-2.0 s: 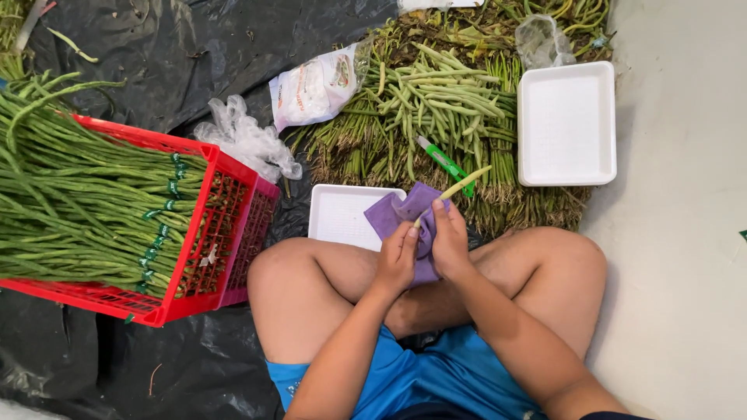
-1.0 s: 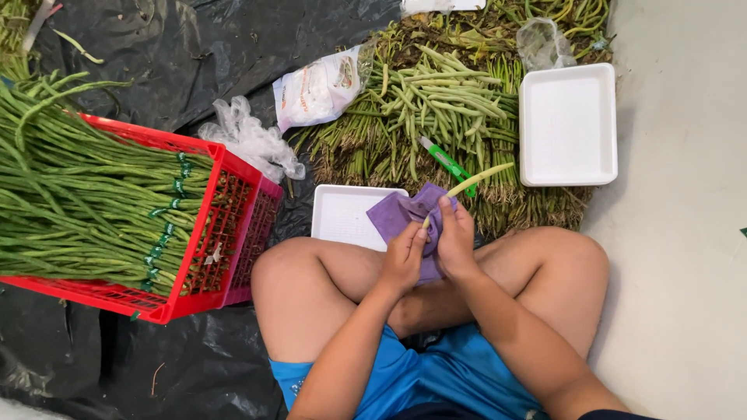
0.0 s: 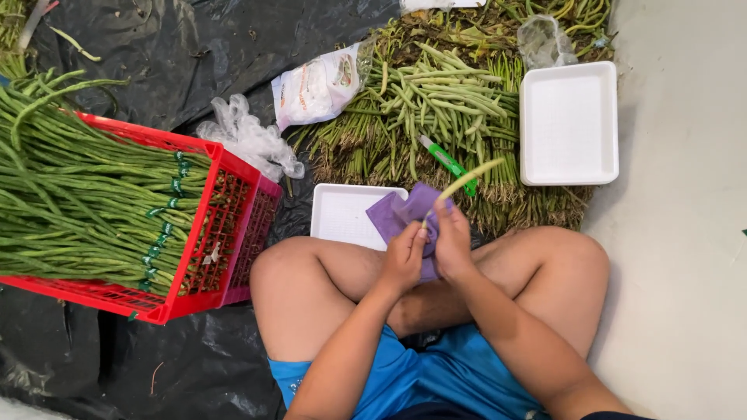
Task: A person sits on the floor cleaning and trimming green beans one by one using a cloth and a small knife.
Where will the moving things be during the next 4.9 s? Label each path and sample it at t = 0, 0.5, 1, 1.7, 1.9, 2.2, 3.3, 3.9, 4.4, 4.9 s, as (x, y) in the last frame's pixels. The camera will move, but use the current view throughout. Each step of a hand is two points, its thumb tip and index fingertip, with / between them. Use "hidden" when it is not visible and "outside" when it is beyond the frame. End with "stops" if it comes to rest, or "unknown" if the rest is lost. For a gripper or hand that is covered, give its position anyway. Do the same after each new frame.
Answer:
pale green bean: (455, 187) (466, 185) (453, 183) (467, 188) (449, 185) (452, 186) (434, 183) (454, 184) (441, 181) (449, 184)
right hand: (439, 197)/(431, 212) (465, 185)/(453, 196) (413, 216)/(403, 217) (431, 212)/(421, 218) (419, 217)/(410, 225) (427, 213)/(418, 220) (421, 214)/(412, 216) (442, 203)/(435, 206) (420, 210)/(412, 212) (441, 200)/(433, 210)

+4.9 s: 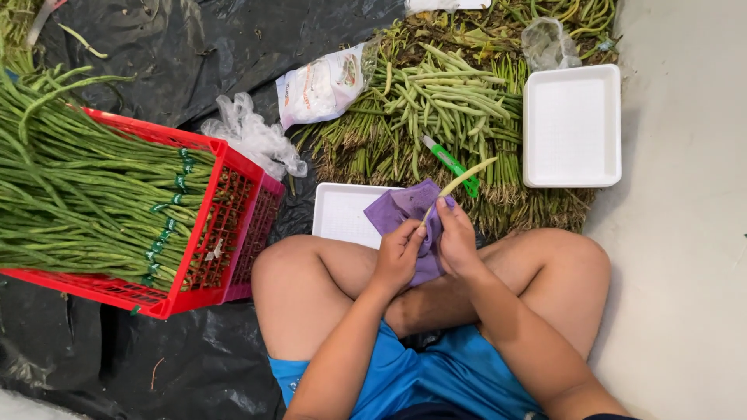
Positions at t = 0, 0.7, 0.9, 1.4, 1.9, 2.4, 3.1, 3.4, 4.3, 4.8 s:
pale green bean: (452, 186) (451, 183) (448, 186) (450, 184) (439, 179) (455, 183) (452, 186) (442, 181) (650, 287) (693, 298)
purple cloth: (411, 218) (411, 217) (409, 217) (408, 217) (402, 224) (411, 217) (406, 222) (400, 230) (473, 311) (489, 320)
left hand: (423, 229)/(432, 238) (423, 229)/(433, 237) (422, 230)/(431, 239) (420, 227)/(431, 236) (409, 226)/(419, 239) (425, 228)/(432, 239) (421, 231)/(428, 244) (413, 236)/(422, 247) (427, 258)/(432, 250) (459, 299)/(446, 289)
right hand: (443, 201)/(436, 211) (445, 198)/(436, 208) (441, 199)/(431, 206) (438, 202)/(428, 208) (416, 213)/(407, 220) (449, 199)/(437, 202) (441, 202)/(429, 209) (419, 209)/(409, 223) (556, 302)/(540, 264) (575, 313)/(563, 277)

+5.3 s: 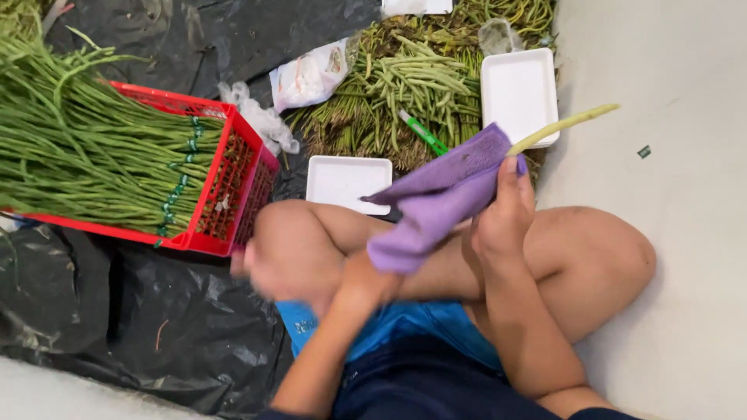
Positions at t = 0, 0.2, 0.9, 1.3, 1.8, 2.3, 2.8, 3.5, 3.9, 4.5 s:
pale green bean: (549, 129) (522, 128) (441, 104) (420, 108) (423, 114) (424, 112) (412, 124) (419, 123) (424, 127) (418, 133)
purple cloth: (441, 196) (422, 217) (395, 186) (389, 177) (391, 179) (390, 181) stops
left hand: (410, 267)/(397, 257) (398, 295)/(383, 302) (393, 157)/(386, 161) (395, 162)/(390, 165) (386, 147)/(392, 157) (396, 161)/(402, 160) (393, 151)/(396, 157) (402, 154)/(405, 161) (403, 156)/(407, 165) (393, 167)/(398, 177)
right hand: (514, 161)/(498, 151) (487, 163)/(472, 161) (412, 140)/(398, 133) (397, 139)/(390, 155) (401, 142)/(390, 148) (403, 138)/(393, 145) (403, 146)/(396, 152) (412, 144)/(406, 155) stops

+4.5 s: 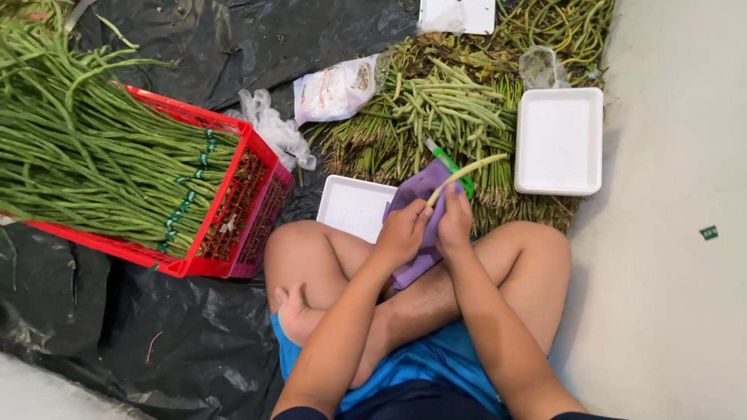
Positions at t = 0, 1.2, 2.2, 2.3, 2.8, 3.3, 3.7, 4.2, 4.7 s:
pale green bean: (458, 175) (431, 196) (423, 164) (433, 169) (446, 180) (437, 169) (429, 170) (440, 173) (433, 172)
left hand: (426, 210)/(429, 221) (399, 227)/(403, 233) (409, 203)/(413, 210) (411, 203)/(416, 211) (419, 207)/(419, 219) (409, 205)/(410, 217) (410, 203)/(411, 220) (420, 203)/(418, 222) (413, 201)/(415, 210)
right hand: (453, 185)/(443, 194) (456, 185)/(450, 177) (424, 189)/(416, 182) (430, 187)/(420, 182) (463, 182)/(455, 176) (425, 203)/(429, 174) (419, 192)/(412, 189) (438, 183)/(430, 185) (441, 172)/(433, 171)

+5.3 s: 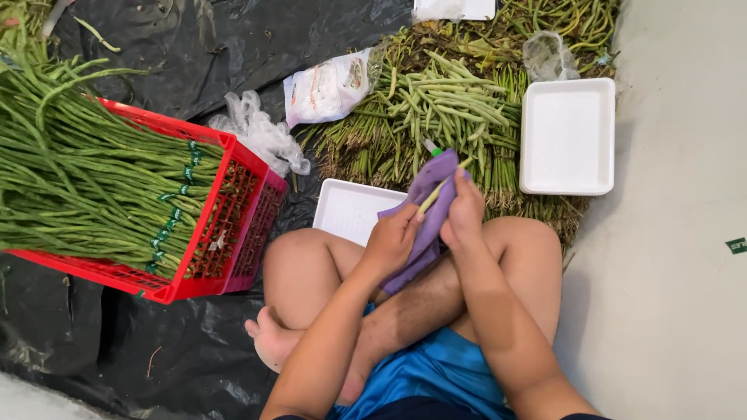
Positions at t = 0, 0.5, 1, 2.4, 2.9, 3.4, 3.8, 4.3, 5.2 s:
pale green bean: (438, 189) (434, 182) (434, 181) (415, 183) (395, 197) (368, 180) (348, 178) (345, 181) (334, 187)
purple cloth: (424, 222) (438, 213) (419, 231) (415, 228) (396, 250) (397, 245) (393, 247) (396, 247) (415, 235)
left hand: (420, 215)/(422, 224) (410, 212)/(418, 226) (422, 218)/(420, 224) (410, 218)/(409, 215) (396, 220)/(399, 217) (393, 209)/(394, 210) (376, 197)/(375, 192) (363, 193)/(362, 184) (343, 188)/(339, 182)
right hand: (465, 168)/(453, 172) (494, 168)/(479, 167) (439, 182)/(431, 189) (437, 182)/(425, 164) (392, 205)/(379, 196) (396, 203)/(383, 191) (389, 207)/(381, 205) (398, 212)/(396, 213) (443, 186)/(439, 189)

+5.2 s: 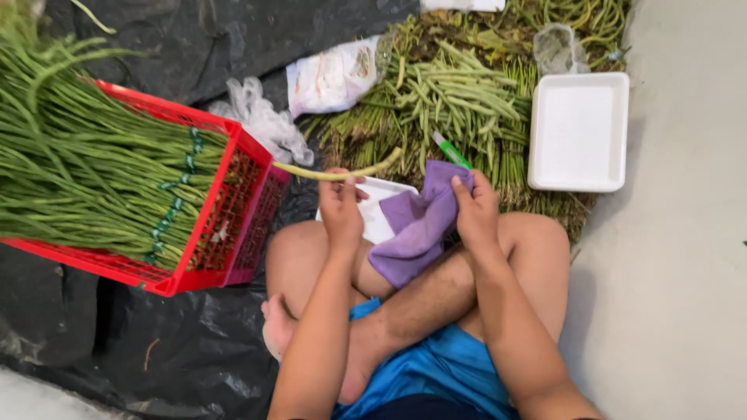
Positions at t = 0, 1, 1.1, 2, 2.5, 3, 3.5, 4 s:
pale green bean: (341, 176) (372, 204) (371, 202) (362, 191) stops
purple cloth: (423, 226) (435, 272) (434, 272) (430, 266) (428, 264) (426, 265) (428, 265) (503, 222)
left hand: (350, 178)/(345, 172) (372, 205)/(373, 208) (370, 204)/(371, 206) (362, 189)/(366, 198) (367, 194)/(367, 197) (369, 195)/(367, 196) (387, 194)/(385, 196) (469, 258)/(465, 242)
right hand: (453, 178)/(448, 180) (487, 245)/(477, 256) (484, 245)/(474, 256) (478, 235)/(468, 245) (473, 235)/(465, 243) (473, 235)/(464, 243) (479, 228)/(470, 236) (584, 187)/(573, 165)

